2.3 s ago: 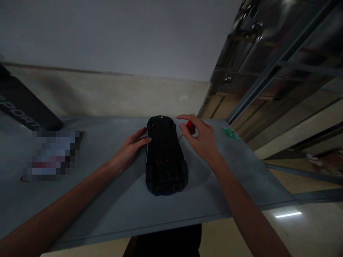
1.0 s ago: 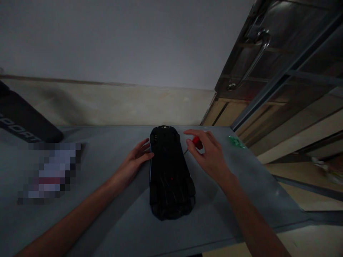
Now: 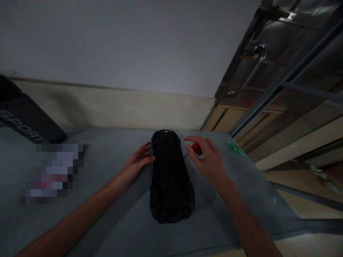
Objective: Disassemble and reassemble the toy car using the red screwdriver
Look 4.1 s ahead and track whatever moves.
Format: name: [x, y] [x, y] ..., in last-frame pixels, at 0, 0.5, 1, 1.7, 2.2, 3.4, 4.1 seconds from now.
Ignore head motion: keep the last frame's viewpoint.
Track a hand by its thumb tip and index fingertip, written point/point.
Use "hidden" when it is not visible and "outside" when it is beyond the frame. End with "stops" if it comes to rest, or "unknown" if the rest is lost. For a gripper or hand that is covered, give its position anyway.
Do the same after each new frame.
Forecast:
red screwdriver: [195, 148] [193, 147] [194, 148] [173, 156] [154, 149] [146, 147] [149, 146]
left hand: [157, 156]/[155, 143] [157, 155]/[155, 144] [157, 155]/[155, 142] [156, 155]/[156, 143] [156, 155]/[156, 148] [154, 156]/[154, 152] [156, 155]/[155, 147]
right hand: [188, 146]/[181, 141] [189, 146]/[182, 143] [187, 146]/[180, 141] [173, 155]/[169, 153] [150, 152]/[148, 151] [143, 147]/[142, 147] [146, 148]/[144, 146]

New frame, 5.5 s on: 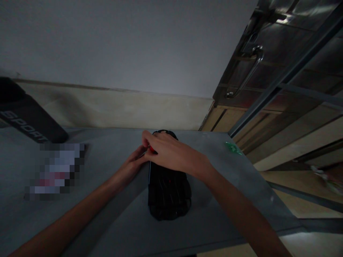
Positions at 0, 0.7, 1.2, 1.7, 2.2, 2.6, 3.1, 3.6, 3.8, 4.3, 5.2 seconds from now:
left hand: [155, 154]/[155, 145] [155, 155]/[153, 152] [155, 155]/[154, 151] [154, 155]/[156, 145] [154, 155]/[153, 151] [154, 154]/[155, 147] stops

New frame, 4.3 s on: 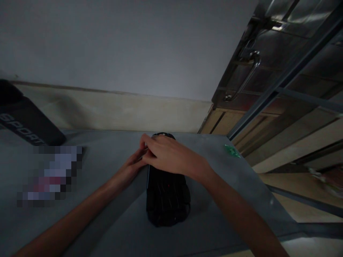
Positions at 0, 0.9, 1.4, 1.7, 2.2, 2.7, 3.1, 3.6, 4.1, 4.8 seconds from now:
red screwdriver: [147, 149] [146, 150] [148, 151] [148, 152] [150, 153] [148, 150] [158, 149] [189, 152] [189, 156] [190, 153]
right hand: [143, 152]/[141, 149] [143, 154]/[140, 152] [143, 151]/[142, 152] [142, 155]/[141, 152] [146, 157]/[141, 156] [146, 152]/[146, 153] [157, 155]/[155, 157] [191, 132]/[189, 150] [190, 136]/[191, 154] [183, 143]/[186, 147]

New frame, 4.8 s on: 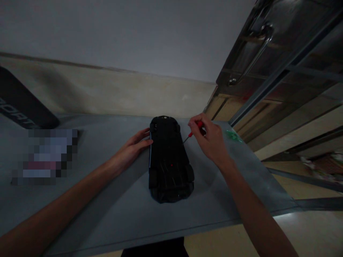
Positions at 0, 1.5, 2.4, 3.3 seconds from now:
red screwdriver: [194, 131] [196, 124] [187, 143] [187, 143]
right hand: [187, 122]/[189, 128] [192, 121]/[189, 115] unknown

